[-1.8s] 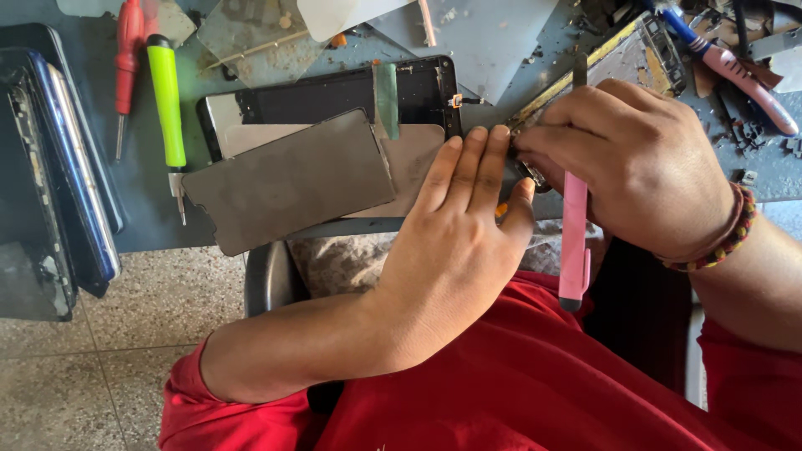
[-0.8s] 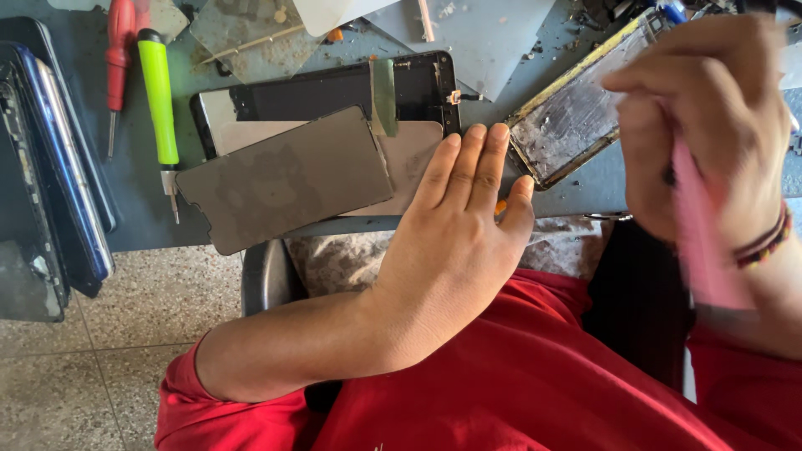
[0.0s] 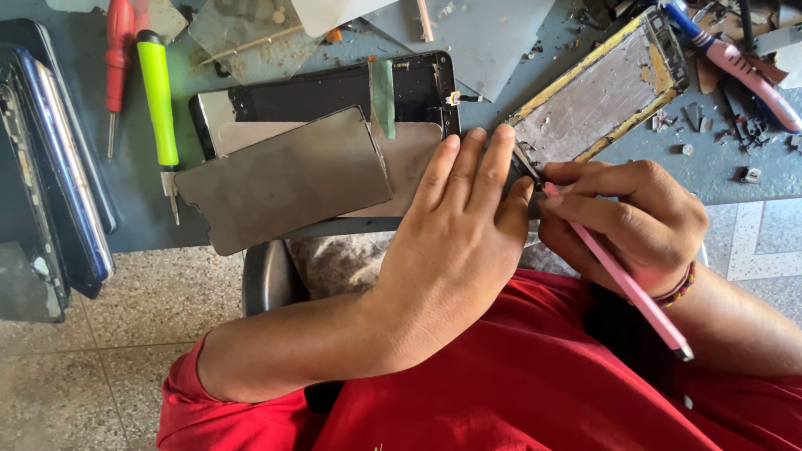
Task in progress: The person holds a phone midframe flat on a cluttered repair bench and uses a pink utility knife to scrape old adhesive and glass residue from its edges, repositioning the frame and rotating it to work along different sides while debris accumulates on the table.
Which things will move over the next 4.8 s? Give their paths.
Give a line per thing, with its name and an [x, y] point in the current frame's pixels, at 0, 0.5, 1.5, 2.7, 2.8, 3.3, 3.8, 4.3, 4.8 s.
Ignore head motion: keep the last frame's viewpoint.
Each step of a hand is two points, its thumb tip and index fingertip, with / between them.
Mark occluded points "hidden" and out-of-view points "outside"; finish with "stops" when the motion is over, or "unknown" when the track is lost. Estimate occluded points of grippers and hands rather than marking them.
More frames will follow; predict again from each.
pink utility knife: [604, 257] [591, 257] [588, 246] [577, 242] [583, 241] [599, 245] [585, 248] [609, 243] [608, 247]
left hand: [512, 212]/[510, 172] [517, 208]/[506, 174] [508, 212]/[500, 183] [500, 211]/[492, 184] [504, 208]/[496, 178] [499, 217]/[498, 179] [501, 229]/[494, 196] [504, 218]/[506, 173] [505, 222]/[507, 174]
right hand: [534, 205]/[555, 199] [531, 199]/[549, 203] [523, 192]/[544, 196] [529, 195]/[532, 187] [527, 190]/[537, 186] [529, 198]/[546, 192] [529, 201]/[539, 194] [540, 182]/[558, 182] [536, 190]/[555, 191]

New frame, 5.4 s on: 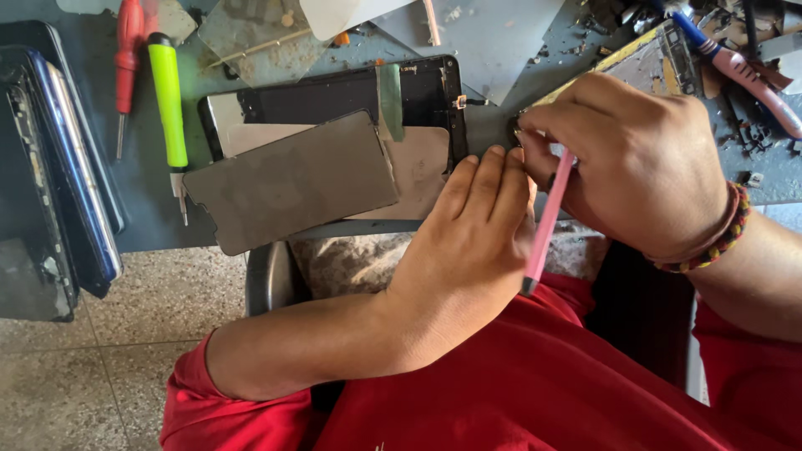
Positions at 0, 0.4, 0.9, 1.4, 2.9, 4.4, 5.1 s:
pink utility knife: [558, 188] [534, 176] [551, 166] [559, 160] [650, 272] [621, 270] [617, 265]
phone midframe with yellow adhesive edges: [620, 70] [638, 51] [525, 135] [535, 151] [595, 102] stops
left hand: [511, 227]/[510, 177] [511, 228]/[511, 186] [507, 228]/[517, 161] [511, 220]/[510, 168] [526, 241]/[531, 197] [521, 240]/[518, 207] [520, 236]/[516, 208]
right hand: [527, 140]/[536, 123] [527, 137]/[548, 123] [541, 131]/[554, 111] [548, 109]/[559, 92] [573, 231]/[595, 231] [548, 222]/[572, 228] [548, 228]/[571, 230]

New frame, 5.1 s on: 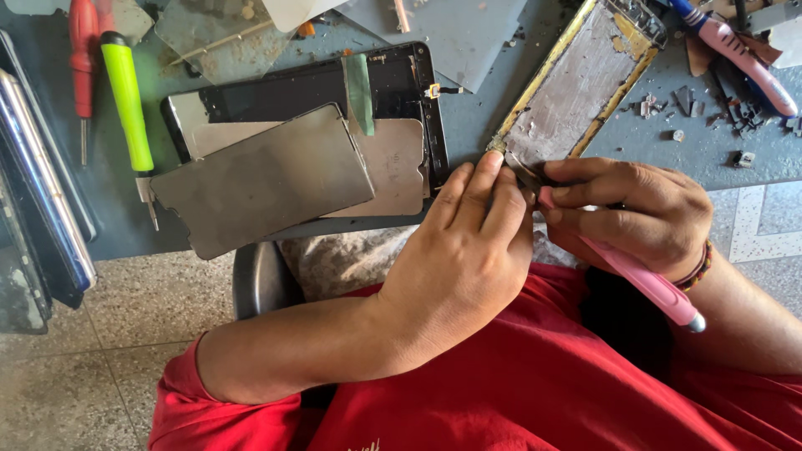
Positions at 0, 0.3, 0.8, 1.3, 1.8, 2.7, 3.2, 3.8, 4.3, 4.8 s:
pink utility knife: [606, 252] [619, 255] [619, 256] [623, 258] [627, 254] [618, 251] [613, 247] [607, 240] [611, 236] [619, 231]
right hand: [537, 217]/[559, 219] [543, 217]/[565, 223] [545, 215]/[571, 224] [550, 214]/[580, 225] [548, 215]/[575, 226] [546, 215]/[565, 220] [545, 210]/[571, 220] [539, 205]/[565, 211] [542, 200]/[562, 203] [552, 198]/[570, 200]

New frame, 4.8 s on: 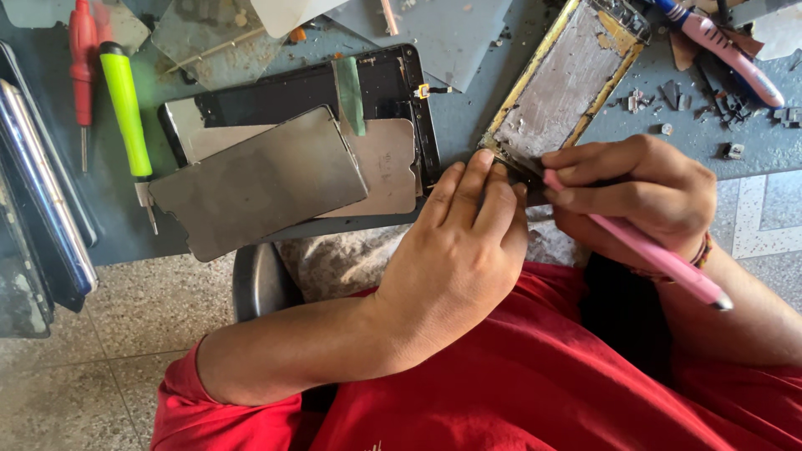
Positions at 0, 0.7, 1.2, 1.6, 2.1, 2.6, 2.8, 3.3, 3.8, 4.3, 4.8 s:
pink utility knife: [614, 227] [566, 186] [557, 183] [662, 171] [664, 255] [635, 262] [630, 256] [632, 247] [623, 241] [626, 237] [629, 238]
phone midframe with yellow adhesive edges: [565, 84] [575, 65] [577, 57] [568, 88] [566, 89] [565, 87] stops
left hand: [509, 216]/[502, 190] [507, 221]/[509, 185] [507, 218]/[501, 198] [518, 211]/[506, 185] [510, 226]/[519, 183] [519, 211]/[507, 182] [517, 213]/[505, 184] [517, 210]/[503, 182] [508, 219]/[503, 186] [504, 222]/[499, 191] [506, 218]/[504, 181]
right hand: [547, 196]/[565, 197] [513, 160]/[516, 130] [527, 134]/[536, 120] [631, 99]/[613, 101] [613, 207]/[612, 203] [562, 232]/[583, 229] [557, 224]/[580, 223] [561, 219]/[581, 217] [549, 210]/[566, 210] [554, 209]/[571, 209] [555, 209]/[574, 208]

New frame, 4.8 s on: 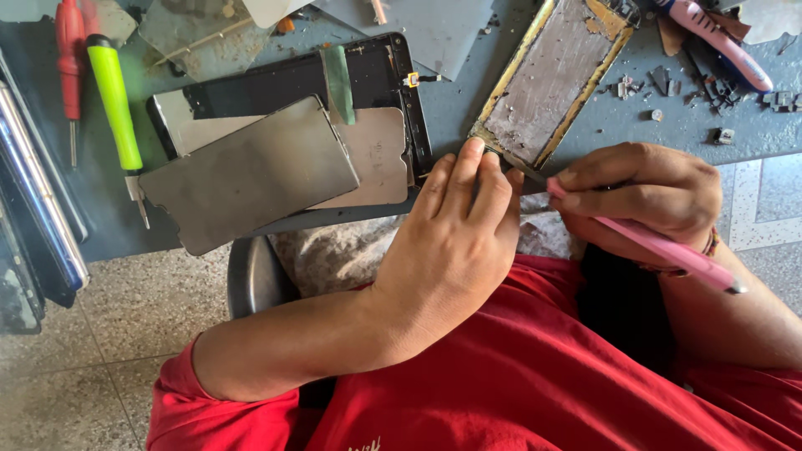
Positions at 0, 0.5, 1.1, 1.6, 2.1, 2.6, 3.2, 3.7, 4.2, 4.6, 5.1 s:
pink utility knife: [623, 227] [607, 226] [603, 223] [599, 216] [598, 208] [631, 233] [588, 230] [593, 224] [602, 217] [591, 214] [602, 212]
left hand: [501, 210]/[498, 173] [497, 212]/[489, 186] [496, 213]/[487, 190] [495, 209]/[493, 175] [500, 207]/[500, 170] [512, 200]/[498, 176] [502, 213]/[490, 196] [502, 211]/[499, 183] stops
right hand: [549, 200]/[568, 198] [542, 200]/[557, 197] [531, 191]/[546, 192] [532, 190]/[548, 188] [536, 186]/[554, 178] [553, 199]/[572, 191] [521, 192]/[533, 187] [527, 190]/[538, 185] [527, 189]/[540, 181] [523, 192]/[536, 183] [527, 188]/[542, 177]

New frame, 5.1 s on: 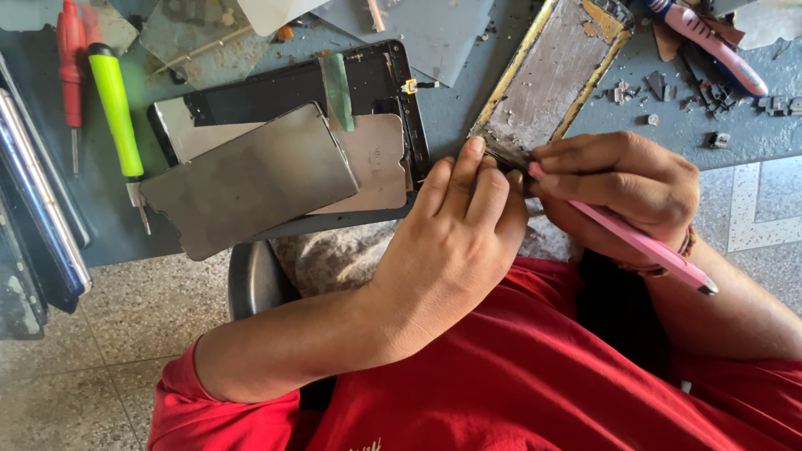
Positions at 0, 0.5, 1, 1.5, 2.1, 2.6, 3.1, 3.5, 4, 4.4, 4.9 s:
pink utility knife: [599, 215] [585, 215] [548, 188] [539, 183] [601, 168] [641, 233] [601, 237] [620, 228] [619, 224] [615, 236] [627, 241]
phone midframe with yellow adhesive edges: [551, 71] [551, 73] [554, 67] [562, 56] [555, 71] [557, 81] stops
right hand: [525, 191]/[540, 180] [524, 187]/[539, 179] [518, 148]/[526, 119] [498, 131]/[505, 119] [564, 114]/[560, 103] [566, 161]/[576, 151] [523, 200]/[547, 196] [529, 189]/[555, 186] [530, 186]/[554, 185] [527, 200]/[552, 196] [529, 196]/[556, 198]

